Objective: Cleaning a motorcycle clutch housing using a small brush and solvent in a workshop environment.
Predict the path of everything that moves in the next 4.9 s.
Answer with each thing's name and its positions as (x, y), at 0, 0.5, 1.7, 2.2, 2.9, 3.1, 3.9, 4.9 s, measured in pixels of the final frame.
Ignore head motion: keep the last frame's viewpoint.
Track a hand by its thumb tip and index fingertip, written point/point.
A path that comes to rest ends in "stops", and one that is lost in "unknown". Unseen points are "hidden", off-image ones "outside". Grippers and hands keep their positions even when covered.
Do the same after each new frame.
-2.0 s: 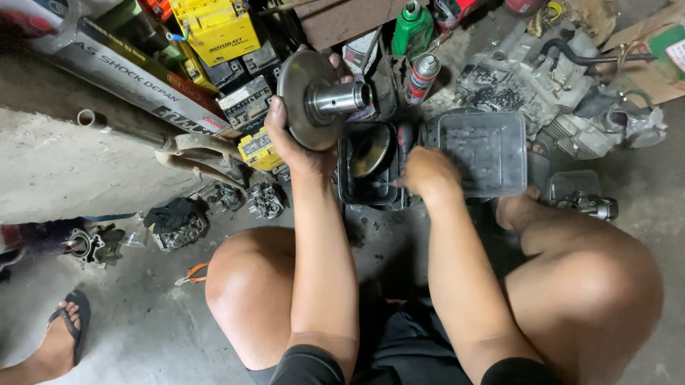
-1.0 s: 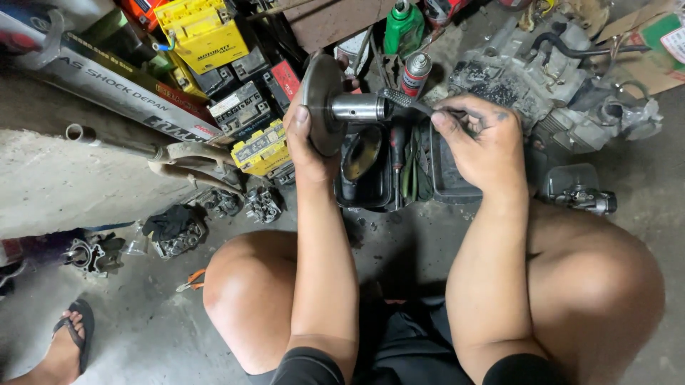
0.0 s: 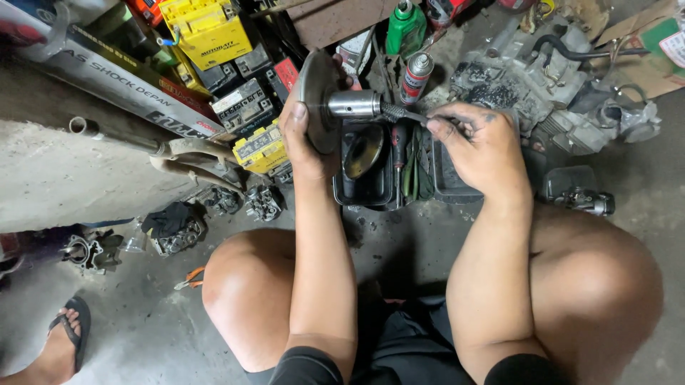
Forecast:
round steel pulley disc with hollow shaft: (324, 103) (327, 100) (340, 103) (316, 105) (322, 112) (319, 110) (339, 106) (328, 103)
small dark toothbrush: (420, 119) (422, 115) (429, 107) (428, 116) (382, 177) (394, 172) (428, 113) (409, 113)
left hand: (300, 110)/(322, 58) (308, 108)/(316, 58) (316, 101)/(336, 59) (270, 105)/(309, 56) (262, 111)/(320, 54) (264, 107)/(320, 50) (314, 102)/(331, 62) (315, 107)/(311, 60)
right hand: (435, 129)/(434, 115) (436, 125)/(441, 113) (444, 120)/(449, 107) (443, 126)/(451, 118) (384, 180)/(397, 160) (401, 177)/(418, 172) (440, 125)/(447, 111) (420, 125)/(417, 113)

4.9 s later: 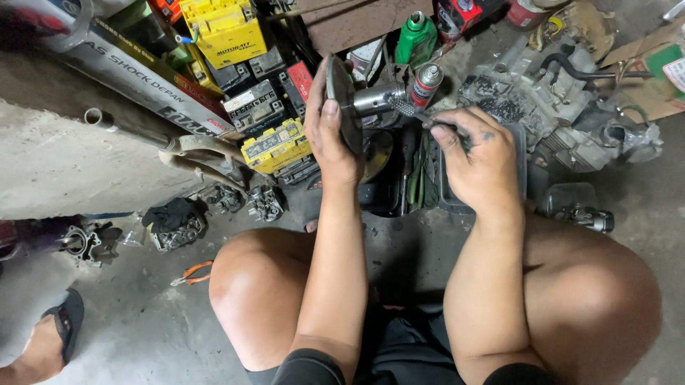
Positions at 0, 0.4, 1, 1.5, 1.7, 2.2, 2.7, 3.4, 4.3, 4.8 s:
round steel pulley disc with hollow shaft: (347, 105) (348, 103) (349, 104) (358, 107) (363, 111) (401, 142) (406, 151) (408, 146) (404, 148) (381, 131)
small dark toothbrush: (426, 120) (405, 113) (392, 130) (405, 135) (431, 125) (443, 135) (452, 128) (445, 134) (453, 128) (447, 138)
left hand: (334, 108)/(331, 61) (339, 109)/(323, 61) (304, 87)/(331, 65) (292, 84)/(352, 63) (310, 86)/(375, 59) (341, 101)/(406, 105) (402, 146)/(423, 127) (356, 129)/(433, 114) (371, 118)/(413, 118) (322, 101)/(406, 79)
right hand: (437, 132)/(434, 121) (415, 130)/(417, 115) (399, 134)/(395, 131) (413, 141)/(409, 137) (439, 133)/(435, 130) (450, 143)/(447, 139) (470, 145)/(470, 131) (461, 149)/(463, 133) (468, 144)/(474, 132) (463, 153)/(467, 141)

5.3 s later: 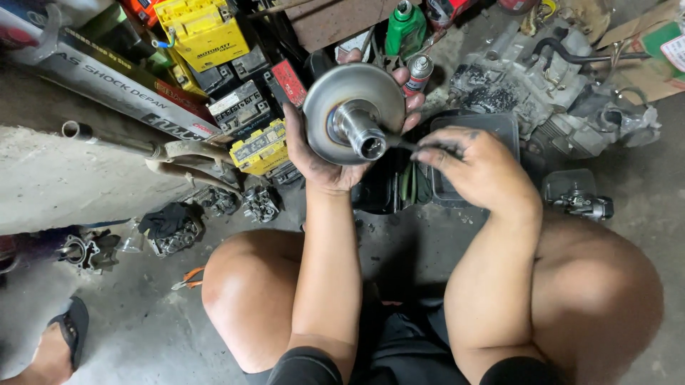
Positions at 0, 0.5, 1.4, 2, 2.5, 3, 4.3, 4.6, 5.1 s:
round steel pulley disc with hollow shaft: (354, 115) (357, 106) (339, 106) (323, 104) (329, 111) (351, 120) (374, 143) (376, 142) (383, 138)
small dark toothbrush: (409, 147) (376, 135) (402, 132) (397, 121) (387, 148) (403, 118) (411, 122) (421, 116) (434, 114)
left hand: (286, 106)/(362, 60) (278, 118)/(352, 47) (281, 104)/(319, 44) (266, 109)/(296, 46) (269, 112)/(310, 49) (276, 101)/(335, 57) (329, 116)/(392, 109) (345, 133)/(389, 114) (384, 167)/(397, 89)
right hand: (426, 159)/(421, 148) (395, 148)/(396, 124) (414, 146)/(419, 137) (413, 137)/(417, 127) (404, 157)/(402, 147) (410, 127)/(408, 128) (418, 131)/(420, 130) (428, 125)/(428, 125) (443, 125)/(437, 128)

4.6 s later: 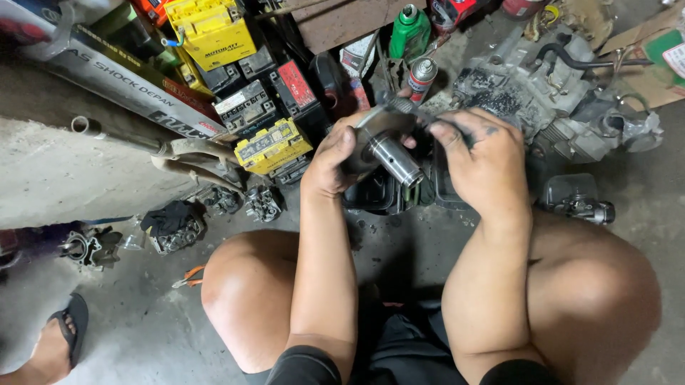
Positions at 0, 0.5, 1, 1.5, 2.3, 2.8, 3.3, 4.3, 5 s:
round steel pulley disc with hollow shaft: (381, 142) (389, 139) (378, 125) (401, 132) (393, 159) (391, 140) (328, 99) (332, 99) (339, 97)
small dark toothbrush: (426, 118) (439, 115) (442, 102) (474, 96) (414, 117) (449, 103) (410, 164) (393, 186) (403, 116)
left hand: (351, 132)/(394, 115) (389, 167)/(403, 90) (376, 159)/(379, 68) (359, 137)/(380, 65) (413, 174)/(405, 139) (394, 142)/(387, 115) (293, 102)/(315, 86) (297, 105)/(324, 89) (309, 102)/(335, 90)
right hand: (433, 126)/(433, 126) (448, 127)/(442, 129) (445, 127)/(435, 123) (445, 120)/(440, 110) (411, 146)/(413, 130) (417, 125)/(423, 102) (427, 172)/(424, 166) (397, 182)/(401, 183) (414, 125)/(413, 120)

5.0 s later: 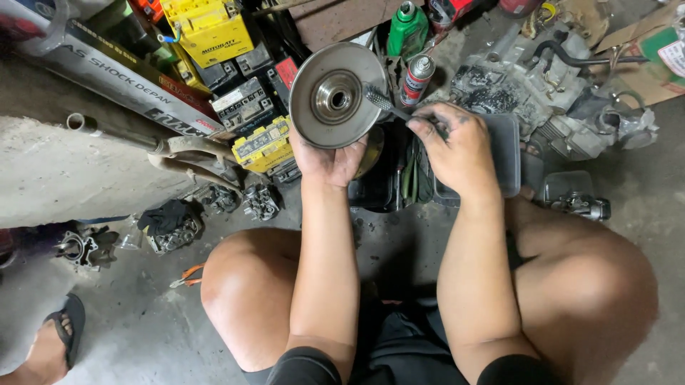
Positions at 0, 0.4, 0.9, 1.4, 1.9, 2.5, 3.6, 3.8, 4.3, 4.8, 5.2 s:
round steel pulley disc with hollow shaft: (338, 95) (346, 100) (351, 102) (374, 113) (366, 108) (355, 108) (365, 110) (353, 111) (358, 112) (348, 117) (341, 105)
small dark toothbrush: (401, 113) (396, 127) (407, 110) (385, 126) (418, 101) (394, 106) (381, 153) (406, 141) (398, 143) (391, 147) (401, 123)
left hand: (308, 99)/(334, 87) (316, 100)/(339, 87) (324, 102)/(346, 92) (346, 104)/(366, 100) (338, 104)/(359, 98) (326, 106)/(353, 97) (327, 93)/(353, 97) (315, 87)/(345, 85) (314, 92)/(347, 84) (298, 92)/(333, 82) (298, 89)/(331, 76)
right hand: (413, 122)/(412, 118) (410, 127)/(410, 131) (420, 119)/(422, 124) (391, 130)/(396, 135) (423, 105)/(428, 110) (402, 111)/(409, 117) (401, 156)/(402, 160) (427, 143)/(427, 144) (413, 152)/(413, 152) (404, 159)/(401, 165) (401, 160)/(397, 170)

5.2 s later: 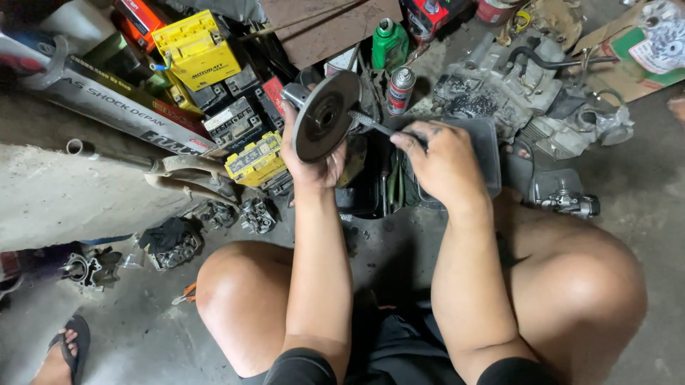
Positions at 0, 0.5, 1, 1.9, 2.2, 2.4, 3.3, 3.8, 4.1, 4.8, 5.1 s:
round steel pulley disc with hollow shaft: (325, 117) (329, 123) (333, 102) (312, 114) (313, 113) (328, 114) (334, 120) (337, 117) (334, 120) (348, 120) (351, 118)
small dark toothbrush: (384, 130) (377, 153) (396, 161) (378, 186) (394, 137) (379, 125) (385, 130) (385, 125) (363, 156) (371, 159) (361, 152)
left hand: (284, 104)/(315, 91) (286, 105)/(315, 93) (286, 95)/(310, 89) (272, 106)/(298, 95) (282, 116)/(304, 104) (302, 113)/(322, 103) (291, 102)/(327, 91) (298, 102)/(326, 100) (300, 103)/(331, 103) (312, 96)/(348, 99) (307, 100)/(344, 101)
right hand: (386, 165)/(383, 175) (394, 157)/(392, 171) (410, 167)/(428, 170) (385, 184)/(402, 182) (413, 147)/(414, 143) (391, 136)/(393, 132) (397, 137)/(401, 132) (390, 133)/(393, 128) (375, 155)/(372, 155) (386, 163)/(389, 158) (374, 157)/(375, 153)

